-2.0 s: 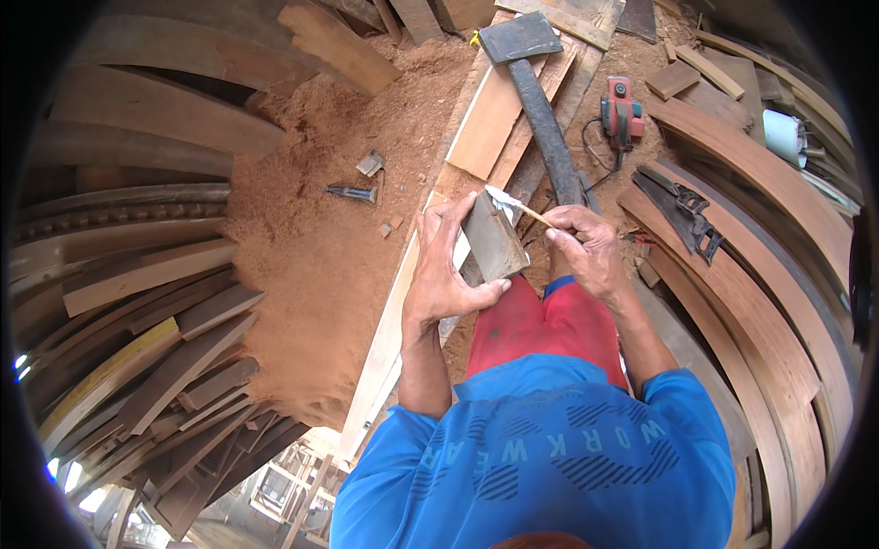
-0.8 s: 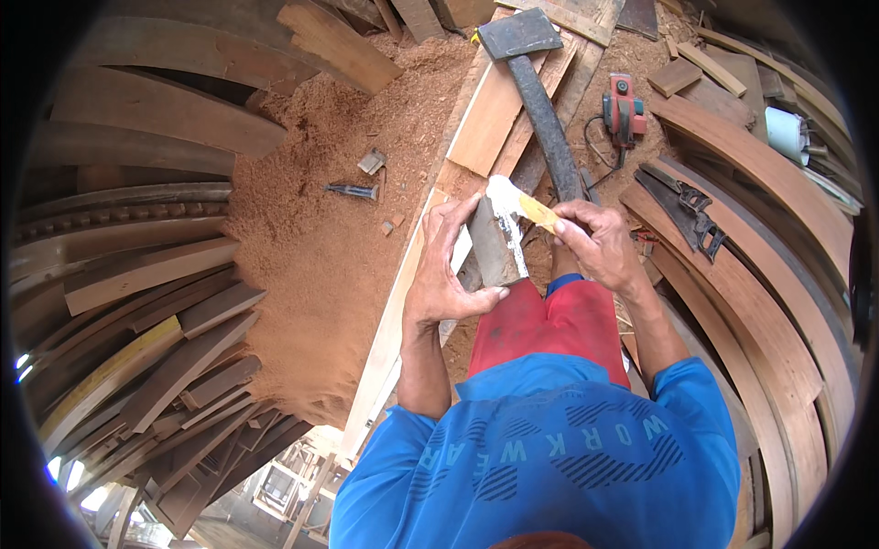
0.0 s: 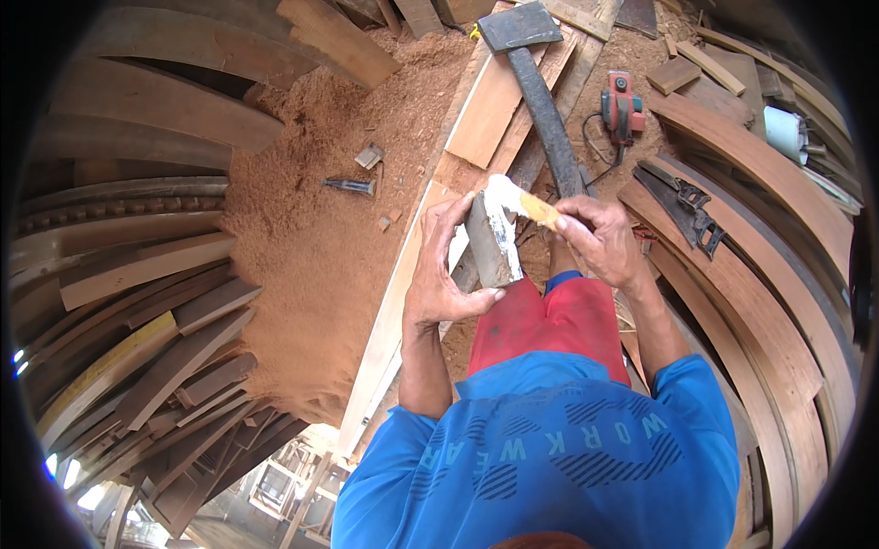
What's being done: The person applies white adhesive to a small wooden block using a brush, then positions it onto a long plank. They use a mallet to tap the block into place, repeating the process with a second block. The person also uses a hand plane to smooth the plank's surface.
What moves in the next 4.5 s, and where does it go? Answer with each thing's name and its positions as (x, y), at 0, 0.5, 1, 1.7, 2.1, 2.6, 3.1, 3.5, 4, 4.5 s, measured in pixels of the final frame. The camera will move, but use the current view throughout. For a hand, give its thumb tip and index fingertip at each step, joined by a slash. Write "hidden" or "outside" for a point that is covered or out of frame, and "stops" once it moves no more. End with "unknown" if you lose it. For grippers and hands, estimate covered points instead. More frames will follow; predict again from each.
small wooden block: (493, 240) (503, 241) (492, 217) (496, 220) (456, 204) (468, 183) (485, 181) (481, 183) (473, 184) (481, 189)
flat wooden glue spreader: (533, 207) (550, 194) (562, 230) (554, 234) (569, 200) (538, 204) (533, 200) (539, 192) (529, 219) (533, 211)
left hand: (498, 294)/(472, 196) (500, 294)/(477, 198) (500, 272)/(461, 178) (509, 271)/(465, 181) (448, 239)/(445, 178) (437, 209)/(462, 161) (461, 208)/(480, 163) (463, 211)/(478, 167) (463, 211)/(474, 173) (458, 218)/(475, 173)
right hand: (561, 225)/(556, 223) (579, 211)/(571, 212) (595, 246)/(588, 242) (590, 249)/(584, 244) (587, 225)/(581, 220) (556, 234)/(552, 224) (545, 232)/(547, 220) (550, 219)/(545, 213) (540, 248)/(541, 237) (544, 234)/(542, 227)

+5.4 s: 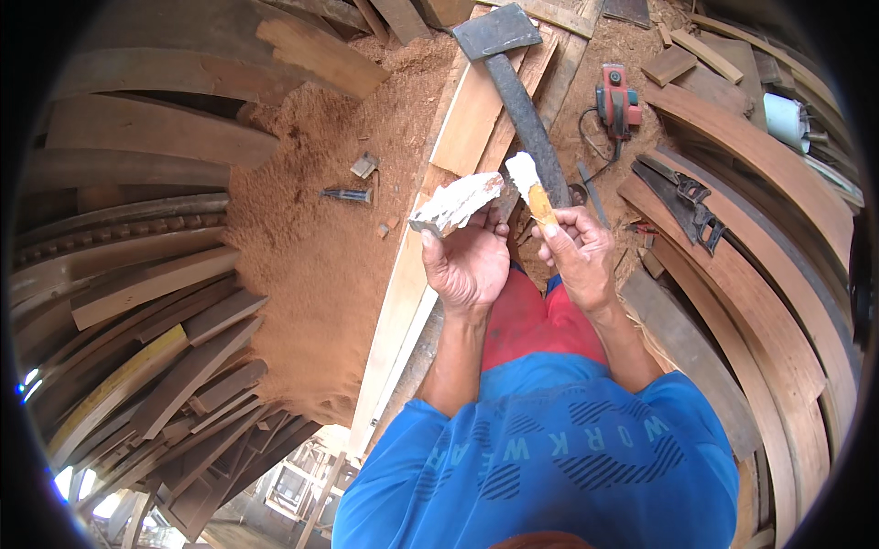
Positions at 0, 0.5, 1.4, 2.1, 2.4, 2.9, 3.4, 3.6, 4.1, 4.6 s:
small wooden block: (455, 205) (457, 206) (456, 209) (363, 269) (367, 277) (371, 271) (374, 268) (375, 267) (376, 265) (365, 256)
flat wooden glue spreader: (537, 200) (516, 221) (501, 240) (516, 219) (488, 212) (479, 207) (487, 209) (482, 201) (483, 189) (517, 225)
left hand: (415, 239)/(451, 188) (430, 240)/(450, 191) (439, 241)/(448, 196) (348, 297)/(353, 254) (351, 304)/(356, 256) (353, 301)/(357, 255) (356, 301)/(359, 251) (355, 300)/(360, 248) (354, 295)/(362, 247) (346, 277)/(363, 237)
right hand: (547, 223)/(543, 219) (528, 252)/(524, 238) (514, 266)/(503, 257) (528, 240)/(520, 221) (511, 235)/(501, 210) (516, 228)/(498, 207) (522, 235)/(509, 217) (504, 217)/(502, 210) (509, 211)/(503, 188) (540, 262)/(539, 240)

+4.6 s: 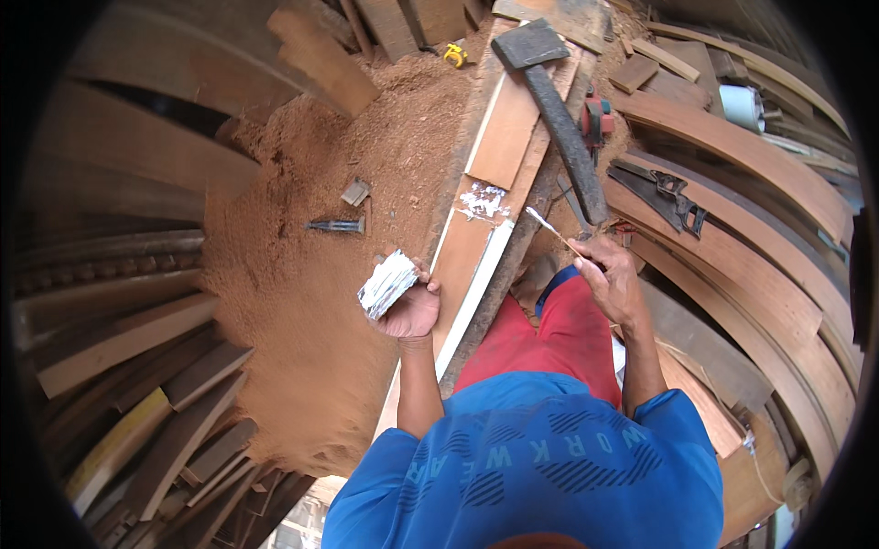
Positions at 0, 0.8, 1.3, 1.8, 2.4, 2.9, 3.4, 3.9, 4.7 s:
small wooden block: (389, 283) (579, 330) (601, 348) (615, 359) (612, 355) (615, 353) (609, 342) (609, 343) (610, 362)
flat wooden glue spreader: (554, 231) (593, 401) (604, 383) (603, 373) (603, 373) (602, 372) (599, 348) (600, 346) (600, 376)
left hand: (369, 309)/(384, 261) (568, 338)/(586, 305) (601, 354)/(603, 336) (615, 365)/(616, 352) (615, 364)/(613, 343) (617, 361)/(618, 342) (611, 351)/(610, 329) (612, 352)/(609, 329) (611, 373)/(611, 351)
right hand: (582, 262)/(575, 243) (582, 399)/(581, 404) (597, 380)/(592, 382) (595, 370)/(593, 370) (598, 372)/(596, 372) (599, 371)/(591, 371) (598, 353)/(595, 352) (601, 349)/(598, 348) (597, 369)/(589, 375)

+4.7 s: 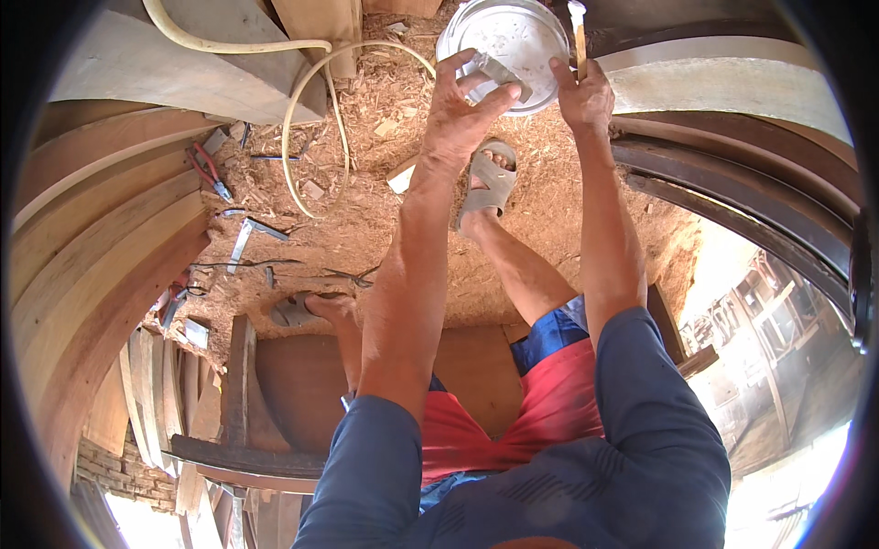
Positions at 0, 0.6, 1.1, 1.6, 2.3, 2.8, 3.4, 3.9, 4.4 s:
small wooden block: (497, 77) (490, 92) (435, 150) (403, 227) (311, 504) (334, 491) stops
flat wooden glue spreader: (580, 41) (566, 21) (590, 5) (549, 29) (254, 462) (271, 483) (269, 474) stops
left hand: (525, 94)/(470, 57) (519, 113)/(465, 67) (459, 170)/(416, 127) (425, 259)/(375, 198) (324, 526)/(295, 481) (351, 505)/(322, 476) (344, 504)/(319, 470) stops
right hand: (550, 61)/(574, 75) (568, 42)/(582, 44) (562, 10)/(590, 28) (528, 53)/(561, 52) (263, 472)/(253, 462) (268, 487)/(264, 486) (266, 479)/(264, 477) (271, 480)/(270, 474) (269, 478)/(263, 478)

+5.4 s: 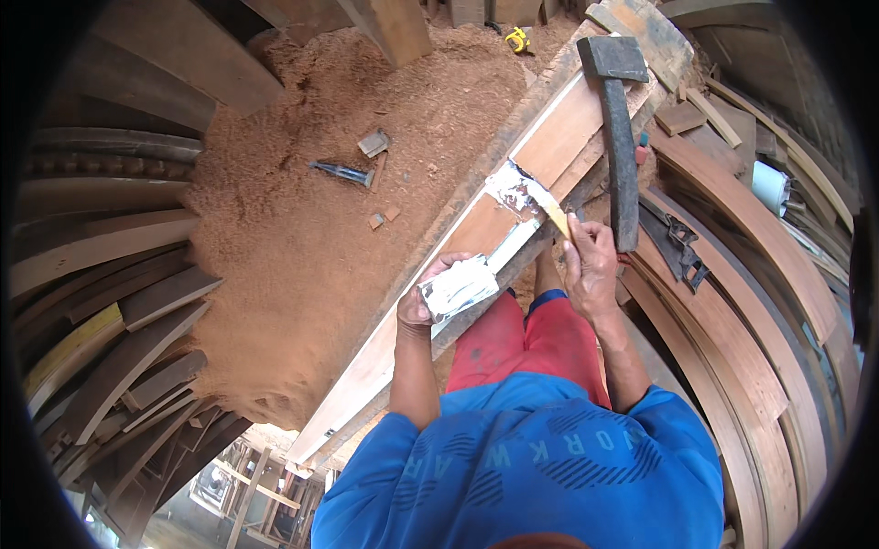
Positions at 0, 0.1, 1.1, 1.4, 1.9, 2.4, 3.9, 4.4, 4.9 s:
flat wooden glue spreader: (551, 207) (550, 210) (544, 209) (550, 203) (530, 222) (540, 214) (544, 197) (547, 201) (536, 204)
right hand: (574, 240)/(573, 218) (569, 242)/(570, 214) (571, 240)/(571, 223) (572, 227)/(569, 212) (552, 238)/(544, 240) (562, 238)/(566, 223) (566, 223)/(567, 209) (570, 229)/(573, 219) (551, 227)/(558, 222)

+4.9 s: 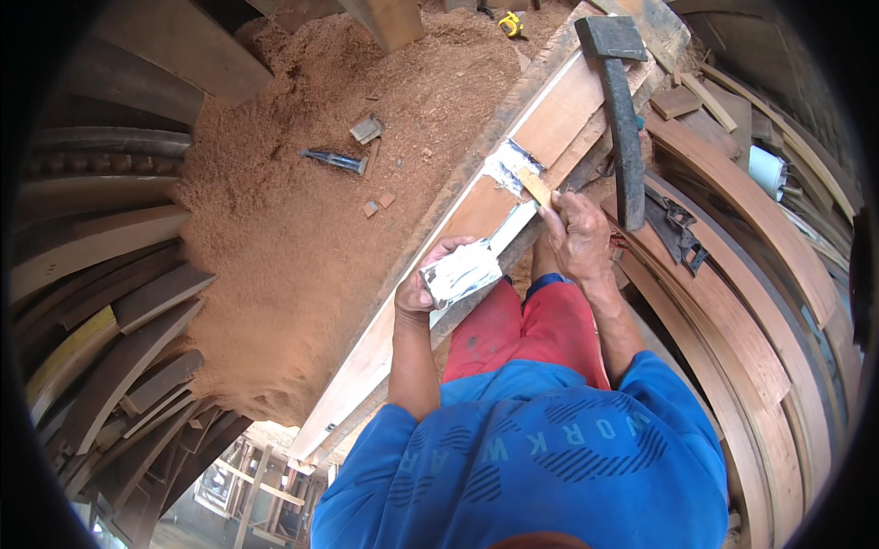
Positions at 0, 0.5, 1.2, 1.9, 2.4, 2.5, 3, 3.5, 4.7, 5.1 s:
flat wooden glue spreader: (534, 185) (549, 190) (548, 191) (558, 210) (546, 213) (559, 205) (525, 199) (548, 208) (545, 208) (554, 212)
right hand: (550, 209)/(558, 204) (578, 217)/(575, 210) (565, 221)/(568, 213) (587, 238)/(592, 232) (570, 242)/(577, 236) (580, 233)/(589, 228) (545, 213)/(547, 220) (574, 233)/(581, 230) (575, 233)/(578, 225) (581, 235)/(589, 231)

